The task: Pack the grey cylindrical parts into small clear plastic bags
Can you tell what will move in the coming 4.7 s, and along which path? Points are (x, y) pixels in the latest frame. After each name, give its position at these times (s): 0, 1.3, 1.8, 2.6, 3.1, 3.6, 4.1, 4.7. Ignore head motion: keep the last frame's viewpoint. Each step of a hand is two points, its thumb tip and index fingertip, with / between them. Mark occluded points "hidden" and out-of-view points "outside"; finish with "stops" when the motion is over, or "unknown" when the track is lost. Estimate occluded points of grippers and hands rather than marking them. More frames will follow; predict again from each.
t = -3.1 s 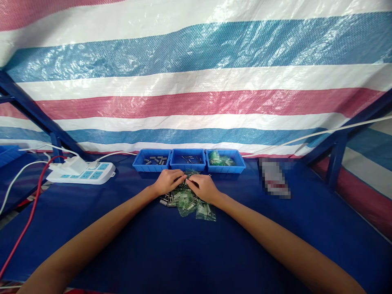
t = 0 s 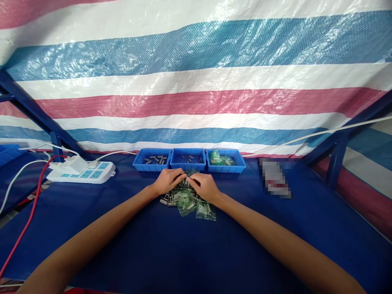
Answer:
right hand: (189, 179)/(192, 185) (187, 180)/(191, 187) (190, 177)/(188, 179) (189, 178)/(187, 181) (190, 177)/(185, 177) stops

